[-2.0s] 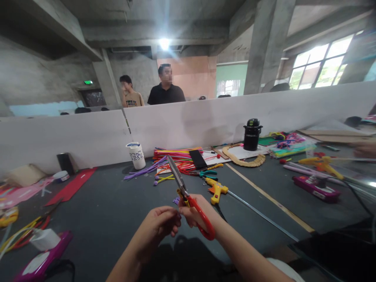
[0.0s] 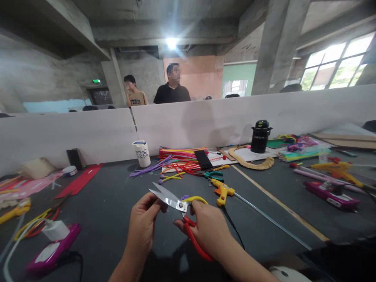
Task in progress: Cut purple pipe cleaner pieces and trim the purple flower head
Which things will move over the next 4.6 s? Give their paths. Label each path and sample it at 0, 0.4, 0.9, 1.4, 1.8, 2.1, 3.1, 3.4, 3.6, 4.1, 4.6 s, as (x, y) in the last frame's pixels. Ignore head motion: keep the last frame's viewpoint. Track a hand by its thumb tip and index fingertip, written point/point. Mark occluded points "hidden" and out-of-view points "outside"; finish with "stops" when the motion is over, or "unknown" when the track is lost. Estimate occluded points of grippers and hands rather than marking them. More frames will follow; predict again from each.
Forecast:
red and yellow handled scissors: (183, 207) (182, 207) (182, 207) (188, 203) (193, 197) (197, 193) (200, 192) (204, 191) (212, 195) (209, 195) (213, 195)
small purple pipe cleaner piece: (160, 200) (160, 200) (160, 199) (167, 201) (168, 201) (165, 209) (162, 205) stops
left hand: (164, 198)/(164, 201) (165, 199)/(164, 201) (164, 198)/(164, 201) (165, 198)/(163, 197) (167, 202)/(167, 205) (162, 203)/(162, 205) (158, 204)/(163, 204) (164, 214)/(171, 212) (171, 221)/(171, 210) (190, 220)/(198, 218) (209, 244)/(218, 252)
right hand: (177, 222)/(191, 214) (176, 221)/(190, 215) (176, 221)/(190, 215) (180, 212)/(191, 218) (185, 204)/(196, 213) (190, 198)/(200, 207) (193, 197)/(204, 206) (197, 197)/(208, 206) (203, 200)/(216, 208) (202, 201)/(215, 209) (206, 201)/(219, 210)

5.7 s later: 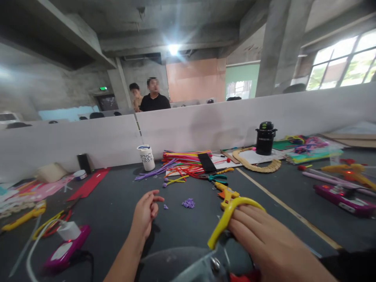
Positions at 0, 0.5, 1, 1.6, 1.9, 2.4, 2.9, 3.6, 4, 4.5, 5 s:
red and yellow handled scissors: (219, 265) (217, 211) (216, 186) (206, 184) (199, 191) (194, 195) (198, 193) (194, 192) (194, 204) (197, 196) (197, 197)
small purple pipe cleaner piece: hidden hidden hidden hidden (184, 203) (186, 206) (188, 205) (183, 206) (176, 199) (189, 208) (190, 210)
left hand: (156, 192)/(159, 192) (146, 193)/(147, 189) (177, 208)/(183, 203) (182, 202)/(184, 206) (185, 203)/(181, 198) (189, 211)/(183, 201) (187, 208)/(187, 211) (183, 204)/(182, 207) (175, 200)/(175, 201) (193, 216)/(192, 216) (192, 214)/(194, 220)

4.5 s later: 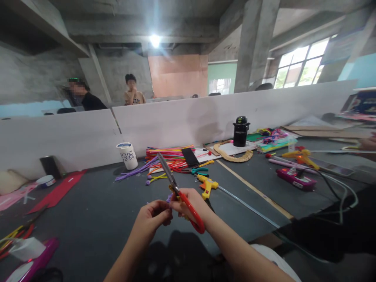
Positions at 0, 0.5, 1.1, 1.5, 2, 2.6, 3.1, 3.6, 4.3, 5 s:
red and yellow handled scissors: (177, 190) (176, 191) (191, 177) (184, 186) (181, 190) (167, 204) (167, 206) (163, 208) (164, 206) (165, 205)
small purple pipe cleaner piece: (169, 204) (170, 206) (181, 190) (171, 201) (164, 204) (141, 199) (139, 200) stops
left hand: (173, 211)/(172, 211) (171, 209)/(173, 215) outside/(203, 268) (169, 207)/(175, 208) (166, 207)/(164, 208) (144, 199)/(143, 198) (144, 199)/(143, 196) (140, 199)/(140, 198) (140, 197)/(140, 193) (140, 198)/(141, 194)
right hand: (173, 207)/(173, 207) (173, 207)/(173, 209) (183, 189)/(184, 192) (178, 200)/(177, 202) (172, 204)/(172, 197) (161, 221)/(173, 211) (160, 221)/(174, 212) (156, 224)/(171, 216) (158, 221)/(173, 212) (159, 221)/(174, 213)

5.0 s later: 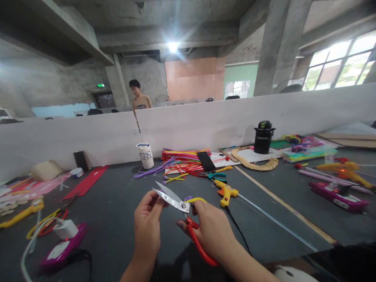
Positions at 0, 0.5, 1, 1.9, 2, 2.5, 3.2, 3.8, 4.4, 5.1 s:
red and yellow handled scissors: (185, 207) (185, 208) (185, 208) (185, 208) (185, 208) (185, 209) (185, 209) (192, 204) (202, 196) (195, 199)
small purple pipe cleaner piece: (160, 196) (160, 195) (159, 195) (159, 195) (159, 195) (159, 195) (159, 195) (166, 194) (192, 213) (191, 210)
left hand: (164, 196)/(164, 192) (163, 196)/(163, 192) (162, 195)/(162, 192) (162, 195)/(162, 192) (162, 195)/(162, 192) (163, 194)/(162, 192) (161, 194)/(161, 192) (166, 196)/(166, 195) (194, 218)/(195, 224) (193, 221)/(194, 218)
right hand: (180, 222)/(193, 216) (179, 223)/(194, 217) (178, 224)/(194, 218) (178, 223)/(195, 220) (178, 224)/(195, 220) (178, 223)/(194, 221) (178, 222)/(195, 223) (184, 216)/(196, 219) (195, 212)/(193, 213) (196, 215)/(195, 214)

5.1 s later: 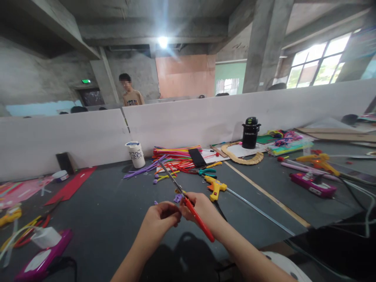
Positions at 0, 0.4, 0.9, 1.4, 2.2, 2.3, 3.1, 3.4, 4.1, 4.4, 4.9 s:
red and yellow handled scissors: (184, 196) (186, 195) (177, 204) (178, 204) (177, 205) (177, 205) (178, 203) (187, 198) (185, 200) (197, 186) (187, 194)
small purple pipe cleaner piece: (179, 208) (169, 201) (154, 196) (153, 197) (152, 197) (152, 196) (153, 195) (164, 201) (180, 205) stops
left hand: (181, 218)/(182, 215) (171, 201)/(171, 206) (158, 194)/(160, 194) (158, 196)/(159, 196) (157, 196)/(157, 197) (156, 196)/(157, 198) (156, 196)/(157, 197) (166, 203)/(165, 204) (180, 215)/(182, 219) (184, 233)/(178, 243) (183, 211)/(181, 217)
right hand: (184, 212)/(183, 211) (179, 205)/(185, 207) (172, 217)/(184, 211) (174, 216)/(187, 211) (171, 218)/(186, 213) (171, 218)/(186, 213) (172, 219)/(186, 213) (180, 209)/(182, 211) (185, 213)/(185, 212) (190, 200)/(190, 202) (182, 209)/(183, 208)

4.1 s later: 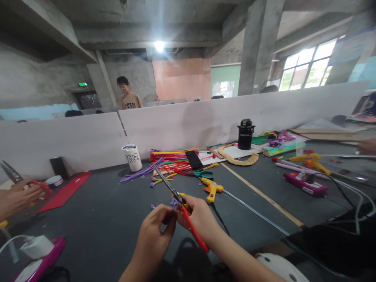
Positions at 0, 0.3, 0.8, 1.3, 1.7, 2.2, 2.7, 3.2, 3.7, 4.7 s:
red and yellow handled scissors: (180, 203) (193, 189) (183, 197) (183, 201) (186, 199) (182, 199) (183, 199) (174, 209) (173, 210) (171, 210)
small purple pipe cleaner piece: (176, 208) (176, 209) (177, 209) (171, 207) (176, 212) (175, 208) (163, 203) (147, 204) (147, 203) (146, 201)
left hand: (175, 218)/(177, 222) (179, 236)/(173, 248) (178, 215)/(176, 220) (170, 209)/(170, 215) (176, 217)/(176, 226) (175, 215)/(174, 218) (164, 205)/(164, 208) (153, 202)/(152, 200) (152, 202)/(152, 203) (149, 202)/(150, 199)
right hand: (181, 216)/(181, 215) (185, 203)/(185, 205) (178, 212)/(179, 212) (177, 212)/(177, 213) (178, 215)/(179, 215) (181, 214)/(179, 213) (174, 209)/(182, 209) (168, 226)/(179, 216) (167, 227)/(180, 218) (164, 226)/(179, 223)

